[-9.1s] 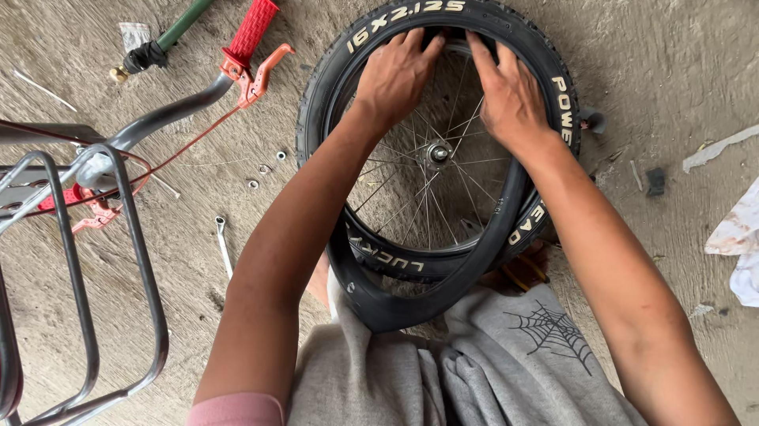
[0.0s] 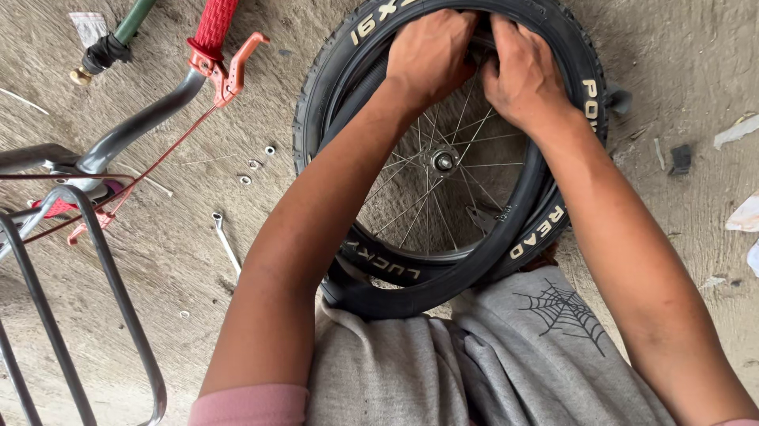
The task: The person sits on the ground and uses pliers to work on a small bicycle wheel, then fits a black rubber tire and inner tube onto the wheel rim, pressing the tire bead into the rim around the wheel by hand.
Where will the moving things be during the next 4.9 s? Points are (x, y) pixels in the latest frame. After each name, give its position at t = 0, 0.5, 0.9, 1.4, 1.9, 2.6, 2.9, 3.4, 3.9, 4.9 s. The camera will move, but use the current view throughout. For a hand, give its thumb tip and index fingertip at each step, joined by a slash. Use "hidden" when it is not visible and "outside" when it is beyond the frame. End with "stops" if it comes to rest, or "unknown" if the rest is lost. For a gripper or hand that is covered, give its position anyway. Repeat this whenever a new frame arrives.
small spoked bicycle wheel with black tire: (444, 160) (449, 165) (453, 173) (453, 172) (463, 169) (492, 172) (492, 168) (475, 153) (491, 100) (507, 112)
black rubber inner tube: (425, 296) (431, 296) (437, 292) (442, 299) (438, 302) (490, 297) (517, 296) (609, 199) (663, 133) (656, 139)
left hand: (479, 57)/(475, 17) (475, 66)/(476, 21) (474, 82)/(469, 29) (483, 80)/(479, 21) (471, 76)/(463, 28) (345, 127)/(395, 85) (348, 180)/(373, 149) (359, 187)/(397, 163) (402, 238)/(425, 187) (442, 237)/(453, 217)

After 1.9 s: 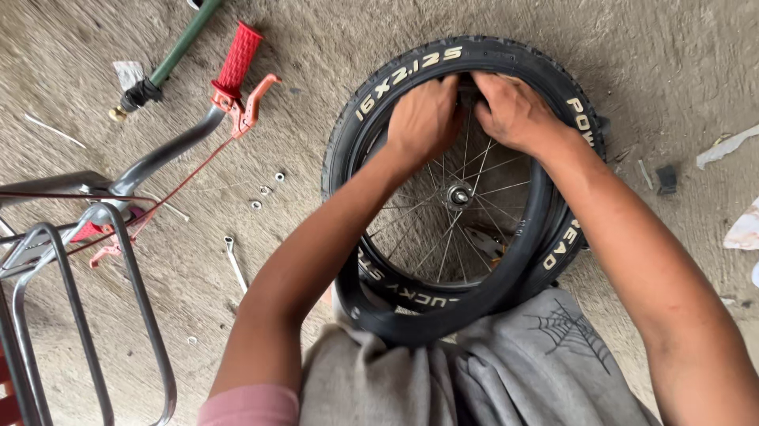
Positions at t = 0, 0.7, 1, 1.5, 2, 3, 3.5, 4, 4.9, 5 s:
small spoked bicycle wheel with black tire: (459, 193) (484, 194) (485, 191) (471, 178) (481, 130) (496, 140) (485, 140) (473, 133) (445, 117) (445, 122)
black rubber inner tube: (439, 322) (489, 315) (517, 315) (599, 217) (639, 154) (635, 160) (618, 164) (609, 159) (593, 153) (600, 151)
left hand: (463, 109)/(453, 68) (348, 156)/(392, 117) (352, 206)/(374, 176) (363, 213)/(397, 188) (404, 261)/(424, 210) (441, 258)/(451, 238) (434, 245)/(436, 235) (413, 235)/(413, 228) (394, 264)/(407, 204) (401, 248)/(404, 202)
right hand: (463, 96)/(450, 49) (454, 94)/(430, 81) (419, 145)/(408, 130) (425, 279)/(413, 225) (488, 274)/(476, 215) (485, 280)/(492, 254) (468, 270)/(468, 244) (455, 282)/(463, 235) (430, 272)/(436, 215) (439, 250)/(444, 207)

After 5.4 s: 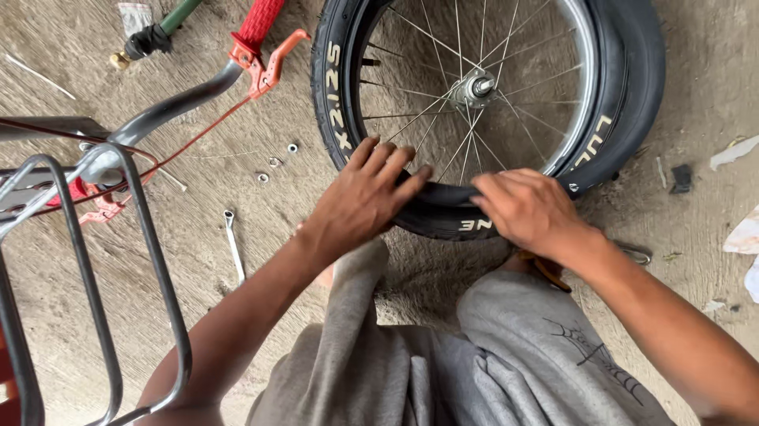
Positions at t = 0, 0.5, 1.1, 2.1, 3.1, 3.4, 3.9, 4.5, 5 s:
small spoked bicycle wheel with black tire: (477, 88) (475, 89) (470, 83) (452, 88) (420, 97) (421, 101) (424, 96) (420, 91) (407, 86)
black rubber inner tube: (634, 124) (638, 126) (634, 111) (601, 116) (561, 122) (559, 112) (557, 105) (543, 108) (463, 205)
left hand: (403, 200)/(422, 170) (410, 204)/(424, 176) (380, 183)/(391, 172) (412, 210)/(417, 191) (406, 235)/(422, 180) (395, 220)/(411, 187) (402, 217)/(404, 200) (390, 224)/(372, 202) (288, 182)/(313, 144)
right hand: (470, 200)/(478, 186) (458, 244)/(471, 188) (444, 243)/(463, 185) (433, 250)/(447, 188) (443, 235)/(458, 203) (438, 191)/(449, 175) (442, 252)/(430, 186) (427, 244)/(429, 201) (489, 219)/(475, 171)

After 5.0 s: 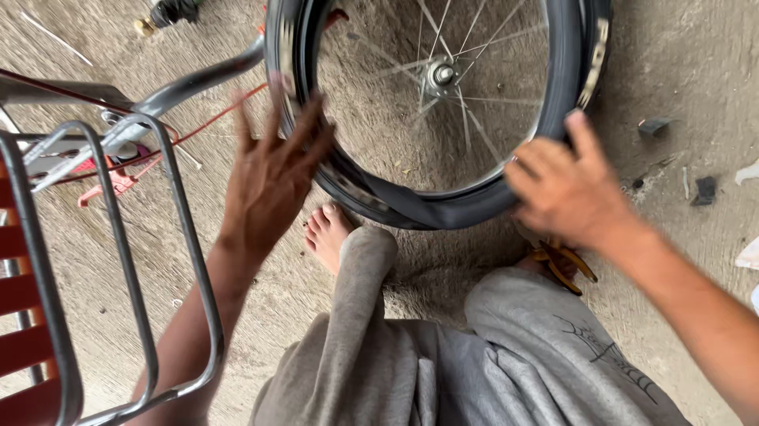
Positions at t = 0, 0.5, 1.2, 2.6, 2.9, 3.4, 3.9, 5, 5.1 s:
small spoked bicycle wheel with black tire: (440, 76) (435, 60) (426, 61) (424, 84) (461, 105) (498, 123) (496, 115) (482, 108) (480, 108)
black rubber inner tube: (486, 204) (520, 158) (521, 113) (547, 70) (592, 108) hidden hidden hidden hidden
left hand: (308, 167)/(339, 129) (451, 224)/(426, 179) (413, 184)/(414, 160) (330, 192)/(360, 172) (435, 227)/(442, 201) (420, 220)/(451, 194) (436, 230)/(449, 212) (331, 175)/(394, 139) (391, 224)/(446, 189)
right hand: (510, 220)/(500, 169) (507, 189)/(535, 151) (469, 218)/(481, 178) (475, 226)/(492, 170) (452, 251)/(482, 212) (518, 248)/(519, 203) (494, 257)/(496, 222) (550, 226)/(540, 192) (526, 237)/(531, 205)

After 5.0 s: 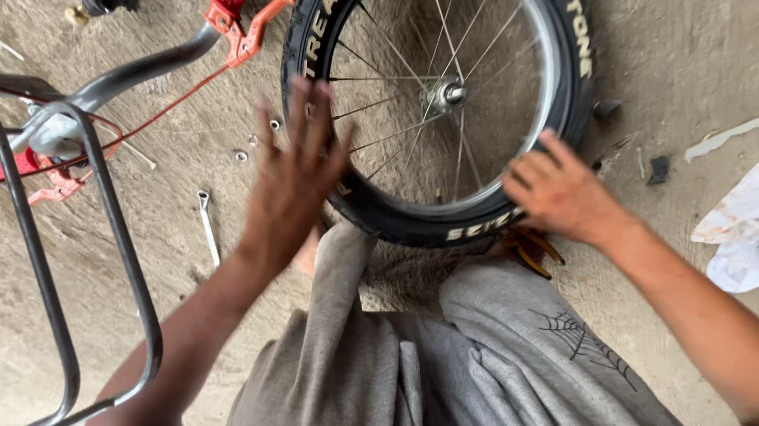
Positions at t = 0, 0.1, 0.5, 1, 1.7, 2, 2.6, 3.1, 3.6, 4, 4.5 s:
small spoked bicycle wheel with black tire: (447, 95) (445, 95) (431, 109) (436, 85) (436, 33) (481, 68) (581, 27) (630, 87) (666, 116) (659, 96) outside
left hand: (292, 167)/(356, 127) (358, 216)/(411, 177) (413, 239)/(419, 221) (413, 255)/(436, 208) (390, 199)/(417, 165) (454, 275)/(486, 225) (575, 82)/outside (489, 82)/(564, 1) (493, 102)/outside (542, 81)/outside outside
right hand: (519, 212)/(508, 178) (496, 224)/(499, 192) (471, 233)/(474, 205) (487, 241)/(515, 201) (482, 219)/(522, 165) (574, 253)/(592, 202) (698, 88)/outside (700, 202)/outside outside outside outside

